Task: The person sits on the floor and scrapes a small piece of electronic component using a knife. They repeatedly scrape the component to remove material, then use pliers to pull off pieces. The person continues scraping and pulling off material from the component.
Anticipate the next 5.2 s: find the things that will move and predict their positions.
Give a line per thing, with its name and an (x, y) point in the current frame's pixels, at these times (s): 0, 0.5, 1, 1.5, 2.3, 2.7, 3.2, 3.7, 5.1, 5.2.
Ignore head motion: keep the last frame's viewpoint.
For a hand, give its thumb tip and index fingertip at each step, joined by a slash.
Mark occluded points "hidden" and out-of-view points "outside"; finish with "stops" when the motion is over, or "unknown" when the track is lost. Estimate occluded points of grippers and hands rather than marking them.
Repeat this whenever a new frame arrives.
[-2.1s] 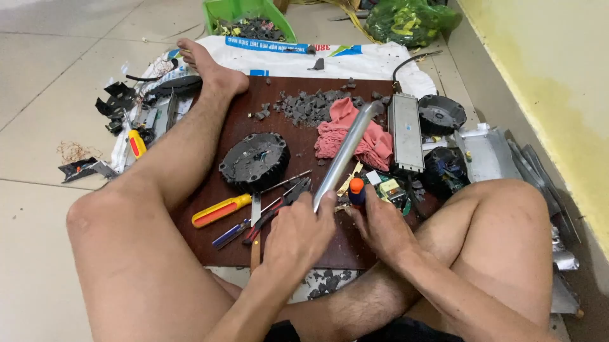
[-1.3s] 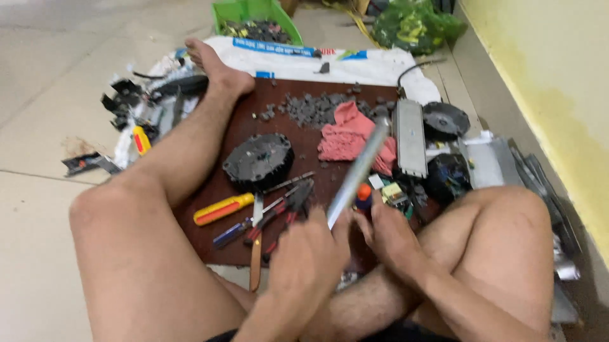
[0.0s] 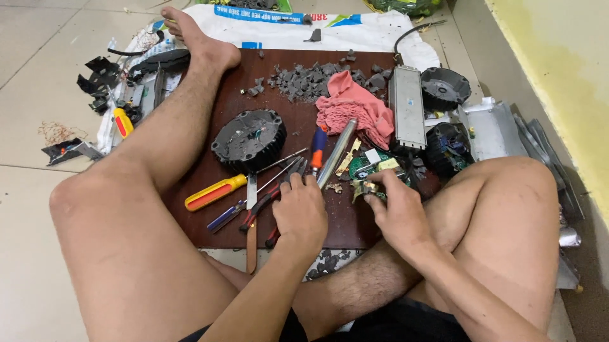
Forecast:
shiny metal pipe: (321, 184) (338, 184) stops
red and black pliers: (275, 194) (275, 194) (275, 194) (275, 194) (275, 194) (275, 194) (275, 194) (317, 179) (361, 201) (361, 201)
small yellow-taped electronic component: (363, 189) (367, 182) (368, 190) (372, 180) (367, 175) (372, 175) (381, 175) (392, 176) (387, 180) (386, 180)
left hand: (320, 200)/(307, 188) (369, 192)/(361, 182) (356, 186)/(359, 188) (361, 181)/(364, 178) (367, 189)/(363, 170) (333, 213)/(312, 191) (297, 204)/(286, 187) (294, 195)/(293, 180) (346, 225)/(334, 199) (349, 226)/(335, 201)
right hand: (367, 199)/(369, 179) (372, 200)/(375, 177) (368, 206)/(368, 182) (368, 193)/(378, 173) (376, 177)/(369, 171) (378, 171)/(376, 172) (388, 162)/(382, 173) (405, 166)/(398, 177) (394, 157)/(390, 187) (390, 157)/(384, 184)

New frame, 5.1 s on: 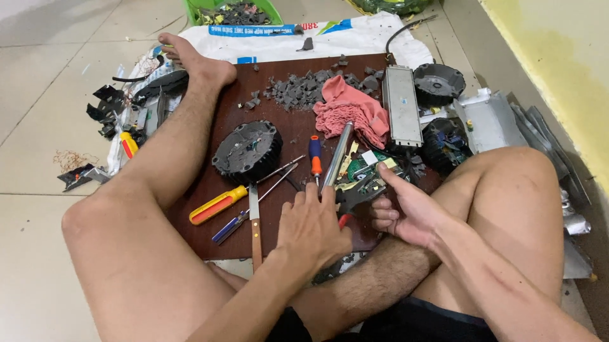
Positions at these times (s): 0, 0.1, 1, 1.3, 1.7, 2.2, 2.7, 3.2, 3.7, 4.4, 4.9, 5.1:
shiny metal pipe: (328, 184) (328, 184) (328, 184) (328, 184) (328, 184) (328, 184) (328, 184) (328, 184) (328, 184) (306, 188) (300, 193) (310, 193)
red and black pliers: (341, 205) (341, 205) (333, 188) (356, 181) (360, 185) (351, 177) (329, 195) (279, 199) (261, 218) stops
small yellow-taped electronic component: (376, 181) (374, 182) (346, 137) (360, 143) (363, 149) (371, 149) (360, 192) (353, 196) (343, 207) (331, 204) stops
left hand: (339, 228)/(327, 203) (342, 229)/(328, 206) (346, 208)/(328, 199) (363, 198)/(352, 194) (367, 201)/(359, 210) (345, 202)/(334, 184) (319, 213)/(319, 174) (276, 209)/(273, 197) (327, 210)/(311, 196) (310, 218)/(301, 206) (308, 222)/(298, 208) (317, 235)/(307, 213)
right hand: (380, 158)/(380, 188) (377, 159)/(375, 186) (356, 199)/(342, 200) (349, 238)/(336, 234) (342, 239)/(315, 224) (403, 155)/(377, 166) (361, 176)/(366, 189) (349, 205)/(355, 192) (355, 219)/(354, 201) (345, 186)/(345, 180) (326, 163)/(324, 150) (315, 156)/(321, 154)

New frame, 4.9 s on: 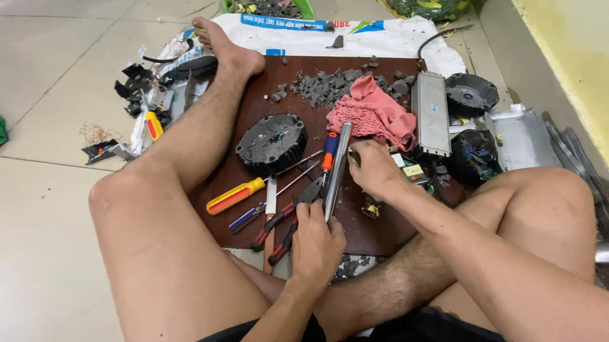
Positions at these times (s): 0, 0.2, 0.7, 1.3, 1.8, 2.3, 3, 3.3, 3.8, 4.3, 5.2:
shiny metal pipe: (331, 193) (340, 194) (350, 196) (342, 186) (341, 185) (341, 185) (336, 195) (363, 178) (395, 186) (396, 141) (347, 195)
blue and orange screwdriver: (328, 158) (328, 158) (359, 129) (400, 171) (395, 176) (394, 179) (379, 190) (382, 190) (383, 191) (384, 193) (430, 173)
left hand: (333, 222)/(323, 207) (340, 236)/(332, 213) (343, 244)/(336, 212) (369, 217)/(366, 201) (367, 213)/(364, 202) (367, 216)/(363, 206) (337, 223)/(325, 231) (347, 217)/(326, 234) (372, 237)/(343, 249) (374, 203)/(342, 231) (340, 218)/(327, 208)
right hand: (355, 164)/(353, 150) (343, 156)/(348, 154) (360, 128)/(355, 143) (380, 183)/(390, 182) (375, 192)/(393, 189) (370, 192)/(387, 196) (362, 203)/(385, 207) (371, 207)/(387, 199) (381, 214)/(386, 197) (375, 213)/(385, 198) (413, 182)/(429, 182)

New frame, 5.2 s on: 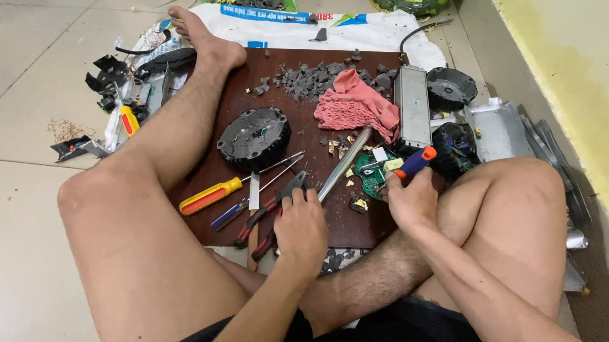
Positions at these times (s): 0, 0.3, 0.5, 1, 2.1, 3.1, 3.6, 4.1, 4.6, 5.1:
shiny metal pipe: (325, 190) (365, 174) stops
blue and orange screwdriver: (407, 168) (394, 162) stops
red and black pliers: (276, 204) (276, 204) (276, 204) (276, 204) (276, 204) (276, 204) (276, 204) (276, 204) (290, 193) (313, 198)
small yellow-taped electronic component: (359, 204) (356, 204) (354, 204) (352, 212) (356, 196) (357, 192) (357, 187) (366, 190) (370, 182) (371, 179)
left hand: (322, 214)/(308, 204) (361, 215)/(340, 210) (354, 216)/(342, 212) (358, 219)/(351, 206) (363, 209)/(358, 194) (348, 186)/(346, 180) (353, 195)/(353, 189) (318, 207)/(299, 185) (280, 224)/(270, 198) (308, 210)/(308, 204)
right hand: (392, 177)/(406, 177) (378, 186)/(385, 178) (360, 203)/(355, 197) (356, 209)/(350, 202) (364, 198)/(358, 189) (364, 195)/(363, 185) (365, 193)/(364, 185) (370, 184)/(365, 183) (382, 177)/(381, 180) (380, 176)/(377, 178)

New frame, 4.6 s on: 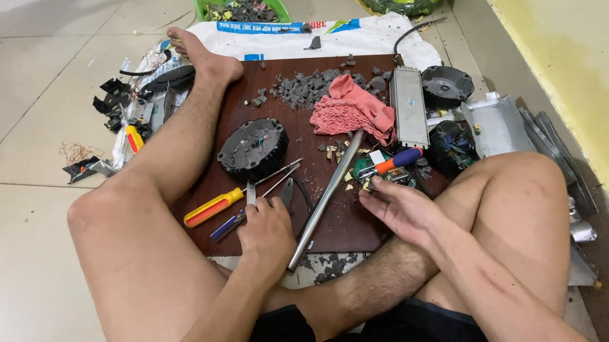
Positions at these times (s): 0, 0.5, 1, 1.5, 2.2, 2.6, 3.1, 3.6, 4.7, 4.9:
red and black pliers: (283, 201) (300, 205) (342, 190) (349, 196) (352, 185) (353, 178) (316, 195) (279, 212) (305, 193) (305, 193)
small yellow-taped electronic component: (367, 185) (367, 183) (368, 179) (373, 187) (378, 192) (382, 182) (376, 183) (373, 181) (376, 188) (377, 188)
left hand: (280, 232)/(270, 207) (305, 217)/(306, 211) (335, 212)/(333, 194) (344, 211)/(343, 198) (363, 211)/(350, 205) (348, 210)/(338, 195) (350, 218)/(345, 201) (323, 183)/(321, 173) (361, 198)/(357, 183) (364, 202)/(359, 187)
right hand: (378, 180)/(378, 183) (376, 179)/(374, 181) (378, 175)/(376, 178) (378, 179)/(377, 181) (383, 181)/(381, 189) (393, 175)/(382, 172) (385, 177)/(378, 174) (386, 176)/(377, 172) (377, 178)/(368, 183) (377, 182)/(366, 185)

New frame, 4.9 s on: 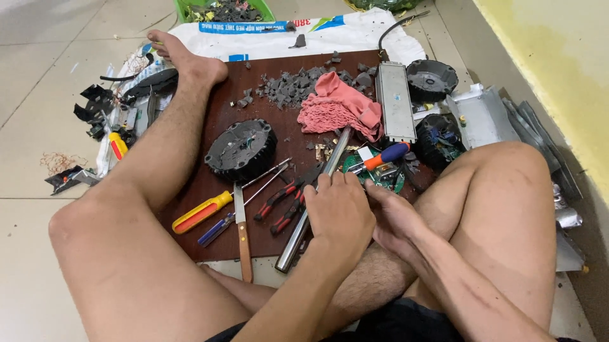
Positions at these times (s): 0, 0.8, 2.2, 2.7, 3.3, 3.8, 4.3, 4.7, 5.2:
small yellow-taped electronic component: (365, 188) (365, 183) (353, 183) (356, 188) (358, 192) (358, 187) (362, 190) stops
wooden-handled knife: (242, 230) (242, 230) (242, 230) (242, 230) (254, 247) (264, 262) (270, 213) (289, 223) (308, 210)
thin blue-handled screwdriver: (232, 216) (232, 216) (232, 216) (232, 216) (226, 222) (281, 166) hidden hidden hidden
round black finned housing: (241, 151) (241, 151) (241, 151) (241, 151) (241, 151) (249, 143) stops
left hand: (353, 202)/(348, 188) (361, 190)/(357, 181) (344, 190)/(346, 193) (320, 228)/(316, 213) (262, 201)/(260, 193) (281, 174)/(281, 172) (271, 181)/(273, 170) (288, 185)/(291, 173) (292, 224)/(292, 193)
right hand: (365, 182)/(355, 185) (380, 168)/(362, 177) (362, 178)/(360, 179) (364, 184)/(362, 181) (361, 182)/(353, 190) (367, 179)/(361, 181) (373, 178)/(364, 189) stops

